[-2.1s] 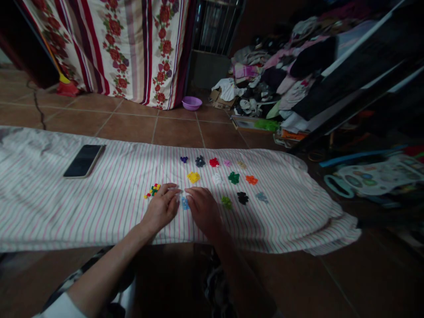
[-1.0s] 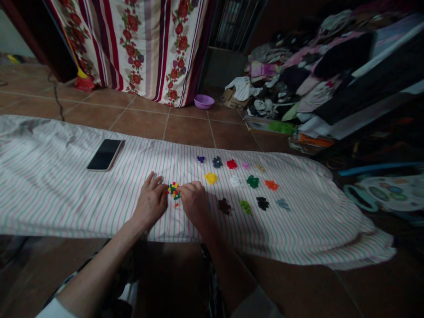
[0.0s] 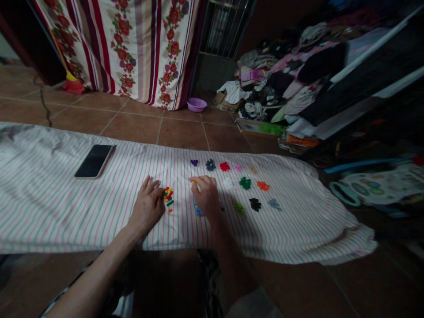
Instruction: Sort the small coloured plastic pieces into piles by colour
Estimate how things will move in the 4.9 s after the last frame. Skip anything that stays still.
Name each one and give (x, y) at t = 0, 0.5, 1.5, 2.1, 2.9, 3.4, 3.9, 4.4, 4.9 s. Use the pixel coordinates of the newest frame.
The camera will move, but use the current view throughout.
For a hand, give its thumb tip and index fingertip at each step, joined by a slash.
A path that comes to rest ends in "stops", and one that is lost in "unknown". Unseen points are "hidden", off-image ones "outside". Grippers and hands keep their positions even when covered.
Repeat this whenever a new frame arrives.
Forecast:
small yellow plastic piece: (193, 182) (214, 181) hidden hidden hidden hidden hidden hidden hidden
small yellow plastic piece: hidden hidden hidden hidden hidden (172, 189) (192, 179) hidden hidden
left hand: (159, 194)/(167, 191) (160, 193)/(167, 190) (160, 193)/(166, 189) (154, 196)/(156, 194) (158, 198)/(160, 197) (174, 212)/(161, 185) (175, 203)/(170, 187) (172, 200)/(171, 186) (171, 198)/(170, 185)
right hand: (195, 183)/(188, 180) (217, 182)/(213, 179) (214, 186)/(210, 183) (216, 181)/(212, 176) (177, 190)/(170, 187) (175, 191)/(170, 190) (195, 179)/(190, 178) (204, 183)/(200, 181) (202, 183)/(196, 181)

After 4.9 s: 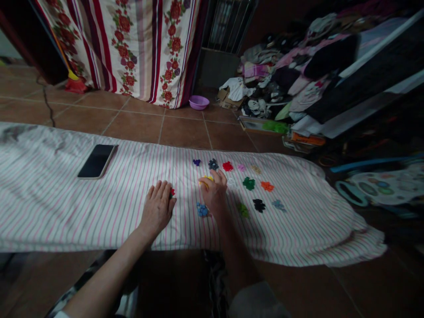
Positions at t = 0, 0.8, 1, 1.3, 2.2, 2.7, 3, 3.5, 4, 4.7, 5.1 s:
small yellow plastic piece: hidden hidden hidden hidden (190, 177) (202, 181) hidden hidden hidden hidden hidden
left hand: (173, 199)/(172, 185) (169, 207)/(159, 187) (167, 207)/(158, 188) (167, 206)/(160, 189) (167, 205)/(159, 188) (166, 204)/(160, 188) (166, 204)/(161, 189) (166, 204)/(160, 189) (167, 203)/(160, 189) stops
right hand: (204, 184)/(198, 181) (189, 185)/(185, 184) (180, 187)/(177, 187) (171, 190)/(169, 191) (192, 179)/(189, 180) (208, 183)/(201, 181) (207, 183)/(200, 181) (210, 184)/(203, 184) (205, 184)/(197, 183) (196, 183)/(190, 181) (190, 183)/(184, 183)

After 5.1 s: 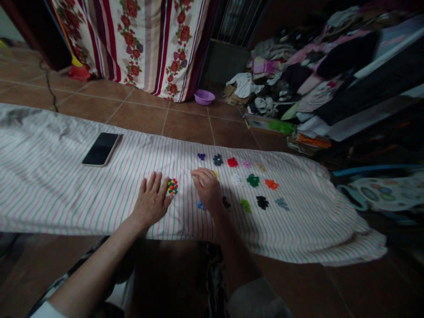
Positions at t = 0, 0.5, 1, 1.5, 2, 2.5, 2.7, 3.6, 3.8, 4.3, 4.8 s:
right hand: (195, 176)/(189, 175) (175, 180)/(169, 181) (174, 181)/(170, 184) (174, 181)/(170, 182) (174, 183)/(171, 183) (173, 182)/(171, 185) (173, 183)/(171, 185) (172, 184)/(166, 181) (174, 181)/(167, 178) (199, 172)/(192, 168) (213, 175)/(208, 171)

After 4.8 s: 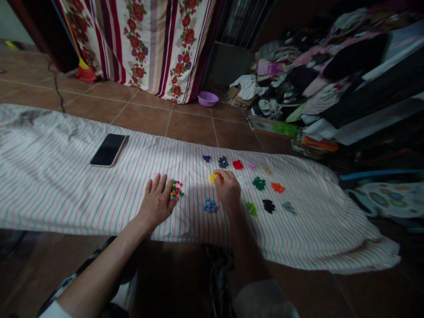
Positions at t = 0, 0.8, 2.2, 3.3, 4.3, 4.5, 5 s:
left hand: (176, 197)/(172, 182) (166, 195)/(165, 187) (166, 194)/(168, 192) (167, 194)/(168, 193) stops
right hand: (219, 177)/(213, 173) (180, 189)/(177, 189) (181, 187)/(179, 189) (217, 177)/(210, 177) (190, 185)/(184, 180) (187, 186)/(181, 184) (179, 189)/(174, 187)

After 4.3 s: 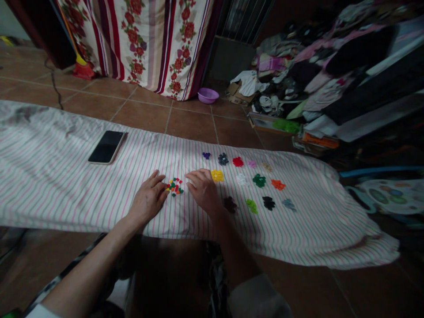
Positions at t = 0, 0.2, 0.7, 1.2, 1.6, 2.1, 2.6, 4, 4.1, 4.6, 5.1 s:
small yellow plastic piece: hidden hidden hidden (171, 184) (174, 184) (191, 177) hidden hidden hidden hidden hidden
left hand: (167, 191)/(168, 189) (168, 191)/(168, 189) (168, 189)/(168, 188) (170, 188)/(170, 188) (173, 193)/(171, 180) (179, 194)/(176, 177) (184, 194)/(186, 182) (175, 194)/(167, 174) (174, 195)/(165, 174) (168, 197)/(160, 178) (167, 197)/(163, 179)
right hand: (189, 182)/(183, 178) (187, 183)/(181, 181) (178, 186)/(173, 184) (171, 188)/(168, 187) (176, 184)/(172, 184) (191, 176)/(189, 177) (226, 176)/(222, 175) (188, 182)/(183, 182) (185, 183)/(180, 183) (172, 183)/(168, 181) (170, 184)/(162, 181)

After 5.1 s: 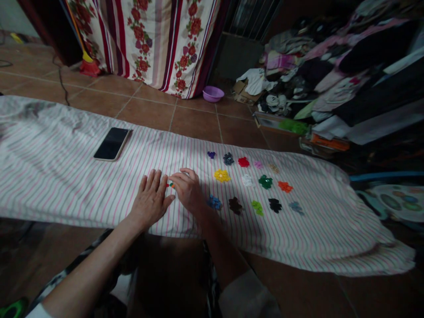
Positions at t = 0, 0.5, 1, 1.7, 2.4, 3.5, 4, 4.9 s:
small yellow plastic piece: hidden (173, 180) (175, 179) (222, 172) hidden hidden hidden hidden
left hand: (171, 196)/(167, 177) (171, 196)/(171, 179) (171, 194)/(173, 178) (175, 192)/(175, 177) (177, 191)/(176, 177) (174, 191)/(170, 179) (172, 189)/(169, 185) (169, 185)/(172, 183)
right hand: (174, 182)/(166, 179) (176, 179)/(170, 181) (176, 177)/(172, 179) (225, 172)/(221, 172) (233, 179)/(228, 177) (222, 175)/(216, 173) (183, 187)/(179, 186) (181, 186)/(180, 188)

